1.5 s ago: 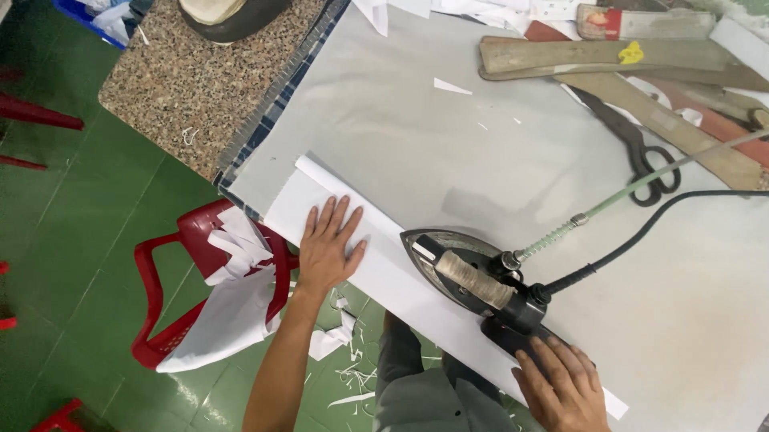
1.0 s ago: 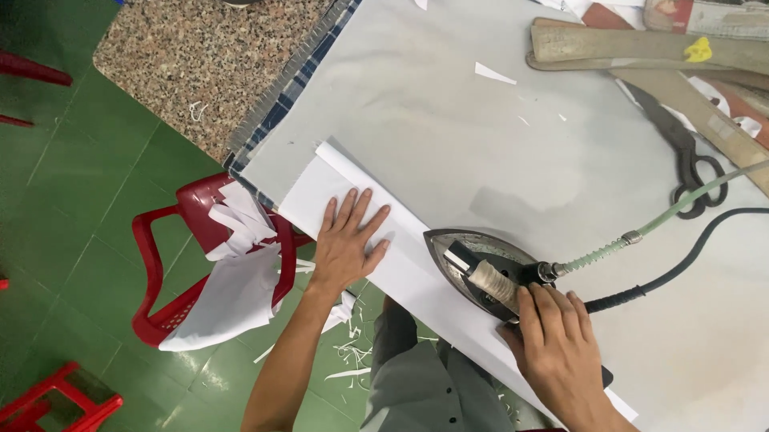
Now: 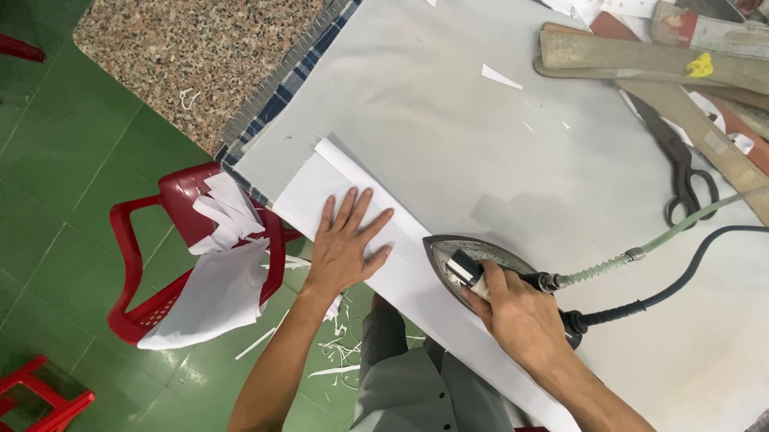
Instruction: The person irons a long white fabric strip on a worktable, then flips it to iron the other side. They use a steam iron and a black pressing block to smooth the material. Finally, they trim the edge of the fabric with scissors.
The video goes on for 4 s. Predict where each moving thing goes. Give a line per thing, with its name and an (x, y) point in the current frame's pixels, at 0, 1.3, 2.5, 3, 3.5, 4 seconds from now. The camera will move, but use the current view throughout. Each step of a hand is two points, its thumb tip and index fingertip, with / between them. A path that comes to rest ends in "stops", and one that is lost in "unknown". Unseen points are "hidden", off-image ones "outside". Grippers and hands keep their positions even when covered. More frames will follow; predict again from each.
steam iron: (495, 283) (482, 270) (461, 251) (442, 228) stops
left hand: (390, 242)/(392, 209) (391, 249)/(394, 214) (370, 221)/(373, 189) (351, 201)/(356, 167) (352, 202)/(356, 168) (344, 195)/(347, 160)
right hand: (467, 293)/(489, 263) (451, 279)/(474, 251) (427, 256)/(451, 229) (410, 230)/(430, 208) stops

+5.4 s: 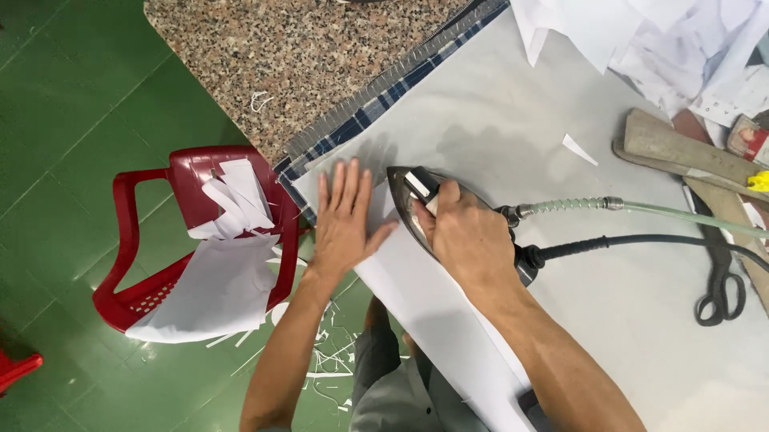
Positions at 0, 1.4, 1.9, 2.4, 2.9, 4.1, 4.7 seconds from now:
steam iron: (454, 218) (489, 180) (608, 342) (632, 385) (619, 377) (561, 425) (541, 387)
black pressing block: hidden (445, 263) (395, 190) (480, 159) (501, 146) stops
left hand: (397, 221)/(372, 172) (441, 275)/(468, 264) (394, 229)/(440, 204) (491, 227)/(513, 209) (496, 391)/(508, 356) (485, 363)/(488, 323) (473, 346)/(474, 301)
right hand: (414, 206)/(452, 201) (436, 164)/(471, 143) (593, 317)/(616, 313) (628, 417)/(647, 397) (610, 358)/(638, 362) (529, 428)/(555, 401) (507, 389)/(536, 363)

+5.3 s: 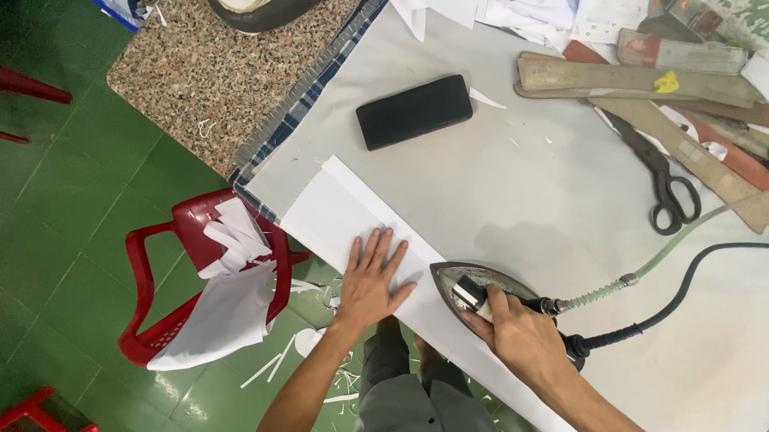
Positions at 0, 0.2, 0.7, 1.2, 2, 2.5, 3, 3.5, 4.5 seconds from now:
steam iron: (499, 308) (491, 301) (488, 261) (521, 238) (521, 237) (482, 232) (388, 186) (540, 351) outside
black pressing block: (413, 112) (413, 112) (413, 112) (413, 112) (413, 112) (413, 112) (413, 112) (413, 112) outside
left hand: (416, 282)/(405, 239) (402, 267)/(396, 228) (376, 242)/(370, 202) (349, 222)/(341, 184) (346, 216)/(337, 177) (345, 212)/(333, 175) (348, 214)/(323, 166) (363, 199)/(341, 154) outside
right hand: (467, 316)/(491, 289) (459, 308)/(483, 281) (466, 265)/(491, 236) (516, 229)/(541, 209) (518, 231)/(544, 211) (471, 228)/(497, 197) (357, 186)/(382, 168) (507, 357)/(530, 332) outside

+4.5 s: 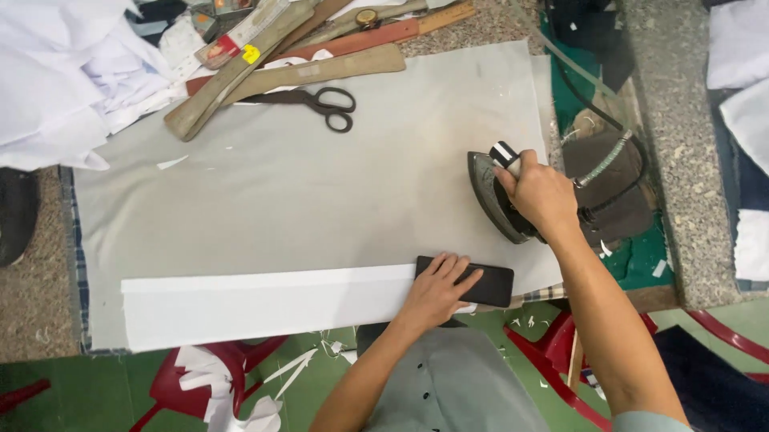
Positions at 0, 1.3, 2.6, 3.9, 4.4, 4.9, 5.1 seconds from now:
steam iron: (511, 196) (373, 273) (232, 286) (369, 227) (443, 198) (441, 202) (376, 211)
black pressing block: (465, 281) (266, 168) stops
left hand: (469, 302)/(482, 272) (324, 304)/(302, 281) (187, 310)/(161, 292) (196, 310)/(157, 294) (324, 275)/(300, 248) (270, 310)/(245, 289) (229, 305)/(210, 279)
right hand: (496, 174)/(524, 170) (371, 288)/(373, 255) (228, 305)/(242, 272) (359, 220)/(383, 203) (472, 231)/(470, 196) (431, 185)/(446, 176) (377, 207)/(385, 174)

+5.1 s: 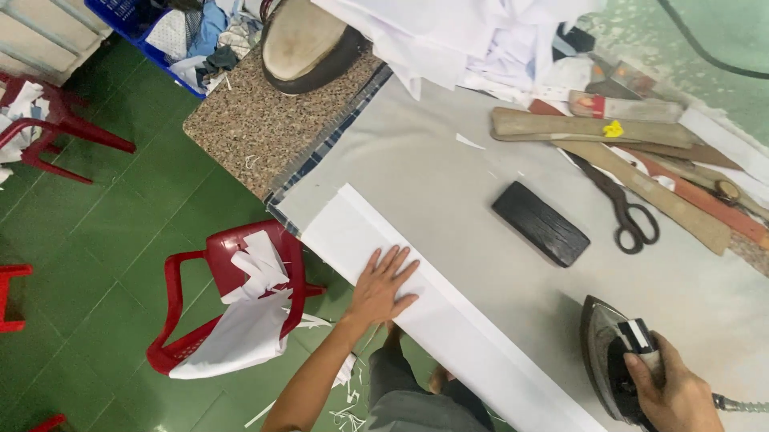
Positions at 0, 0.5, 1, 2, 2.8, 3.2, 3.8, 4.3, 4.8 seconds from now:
steam iron: (627, 360) (445, 271) (415, 249) (388, 203) outside outside outside stops
black pressing block: (541, 223) (541, 223) (541, 223) (541, 223) (541, 223) (577, 257) (501, 228) (399, 124) (396, 118)
long white fabric piece: (445, 326) (445, 326) (445, 326) (445, 326) (445, 326) (445, 326) (445, 326) (436, 330) (427, 313)
left hand: (417, 295)/(418, 260) (347, 231)/(338, 205) (348, 223)/(346, 196) (350, 225)/(341, 193) (442, 246)/(442, 211) (584, 312)/(584, 263) (510, 267)/(513, 232) (412, 162)/(407, 131) (374, 232)/(368, 217)
right hand: (632, 358)/(654, 335) (412, 270)/(430, 248) (377, 244)/(395, 219) (352, 191)/(369, 176) outside outside outside (573, 421)/(576, 405) (538, 405)/(561, 399)

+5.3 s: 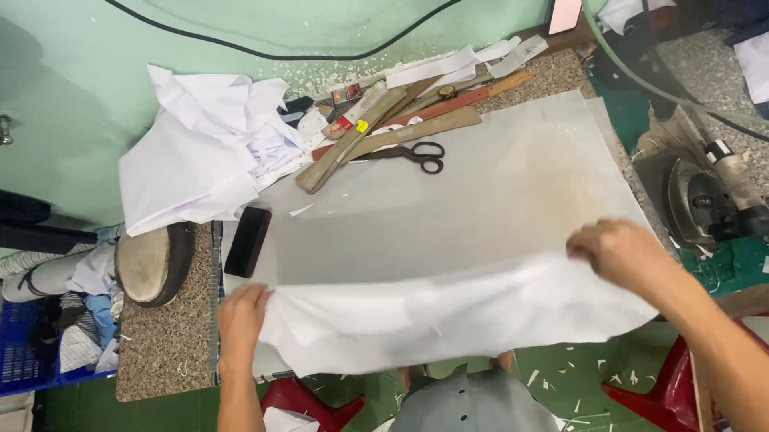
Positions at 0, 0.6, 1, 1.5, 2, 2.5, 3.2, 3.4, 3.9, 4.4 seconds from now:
steam iron: (709, 198) (709, 198) (709, 198) (709, 198) (709, 198) (709, 198) (700, 202) (706, 204) (503, 288) (406, 312)
long white fabric piece: (439, 318) (423, 183) (434, 242) (439, 254) (423, 251) stops
left hand: (268, 292)/(263, 286) (266, 266)/(257, 250) (322, 326)/(305, 305) (325, 337)/(311, 321) (346, 327)/(319, 309) (406, 310)/(391, 285) (534, 312)/(521, 276) (535, 317)/(518, 285) (375, 331)/(366, 305) (319, 356)/(293, 337)
right hand: (575, 250)/(571, 252) (575, 197)/(578, 187) (546, 285)/(555, 265) (552, 306)/(560, 281) (543, 296)/(542, 271) (577, 278)/(576, 267) (700, 166)/(712, 172) (697, 177)/(707, 177) (482, 295)/(480, 270) (379, 330)/(377, 301)

